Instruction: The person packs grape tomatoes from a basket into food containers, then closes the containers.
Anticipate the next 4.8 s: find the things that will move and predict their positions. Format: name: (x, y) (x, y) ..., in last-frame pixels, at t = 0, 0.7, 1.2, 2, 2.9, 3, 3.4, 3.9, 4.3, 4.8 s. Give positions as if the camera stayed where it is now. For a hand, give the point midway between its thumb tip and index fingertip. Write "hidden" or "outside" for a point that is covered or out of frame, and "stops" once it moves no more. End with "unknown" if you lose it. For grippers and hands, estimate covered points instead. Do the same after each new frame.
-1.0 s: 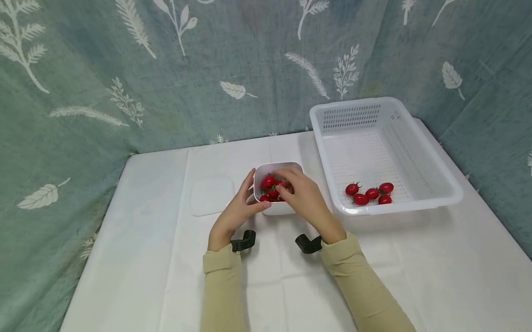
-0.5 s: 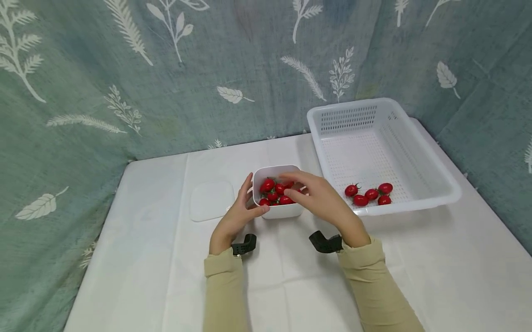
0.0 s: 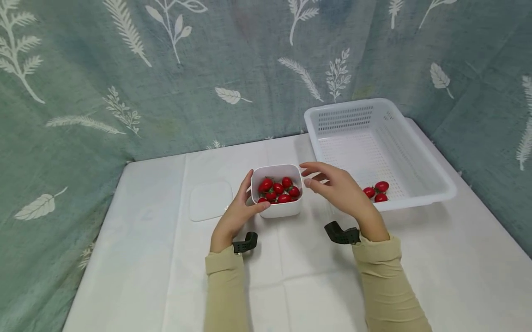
red grape tomato: (347, 189) (347, 189) (347, 189) (349, 188) (347, 187) (347, 185) (353, 182) (350, 180) (340, 178) (322, 171)
right hand: (293, 174) (326, 180) (334, 185) (337, 190) (335, 192) (336, 189) (340, 186) (335, 182) (326, 182) (308, 171)

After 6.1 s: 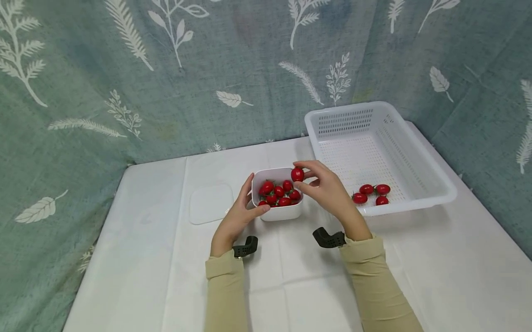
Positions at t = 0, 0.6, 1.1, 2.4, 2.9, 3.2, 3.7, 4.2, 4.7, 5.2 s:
red grape tomato: (298, 174) (291, 176) (285, 179) (281, 190) stops
right hand: (284, 174) (278, 177) (273, 179) (275, 177) (275, 176) (282, 180) (309, 178) (333, 179) (357, 180) (369, 192)

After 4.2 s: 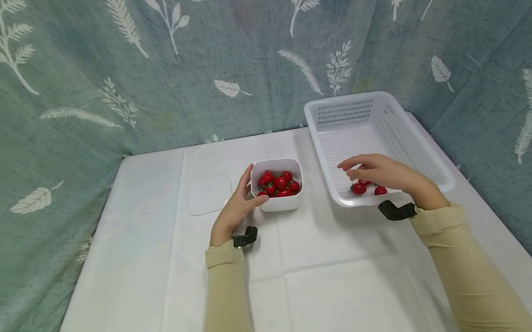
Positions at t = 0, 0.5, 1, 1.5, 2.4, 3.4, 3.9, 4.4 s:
red grape tomato: (380, 191) (380, 191) (380, 191) (382, 190) (388, 175) (366, 164) (342, 161) (321, 160)
right hand: (333, 171) (357, 172) (368, 184) (367, 194) (372, 179) (351, 164) (328, 163) (308, 161)

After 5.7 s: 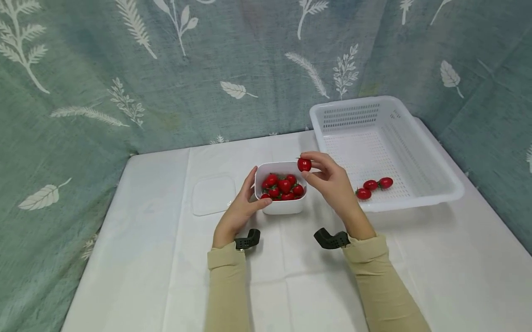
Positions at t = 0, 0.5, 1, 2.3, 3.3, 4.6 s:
red grape tomato: (304, 164) (292, 170) (293, 173) (293, 181) (297, 192) (297, 192)
right hand: (292, 165) (280, 169) (281, 172) (282, 174) (296, 172) (348, 191)

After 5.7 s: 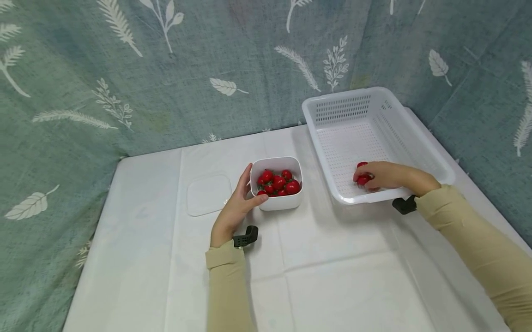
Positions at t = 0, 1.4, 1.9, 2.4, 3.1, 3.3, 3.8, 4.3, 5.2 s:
red grape tomato: (363, 180) (362, 152) (346, 151) (332, 146) (319, 149) (316, 151) (308, 155) (292, 165) (288, 172)
right hand: (350, 184) (347, 156) (332, 154) (318, 148) (306, 150) (304, 150) (294, 155) (278, 167) (275, 171)

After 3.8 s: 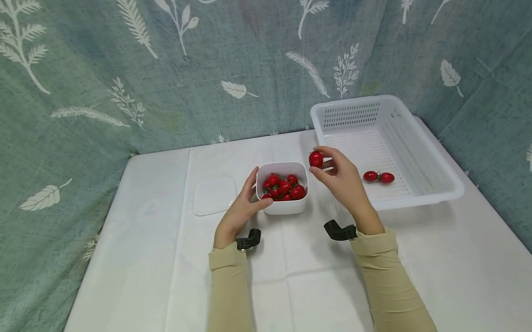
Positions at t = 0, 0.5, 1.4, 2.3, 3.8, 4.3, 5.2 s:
red grape tomato: (316, 160) (299, 169) (295, 176) (298, 180) stops
right hand: (302, 159) (285, 171) (282, 174) (285, 172) (315, 177) (337, 179) (366, 167)

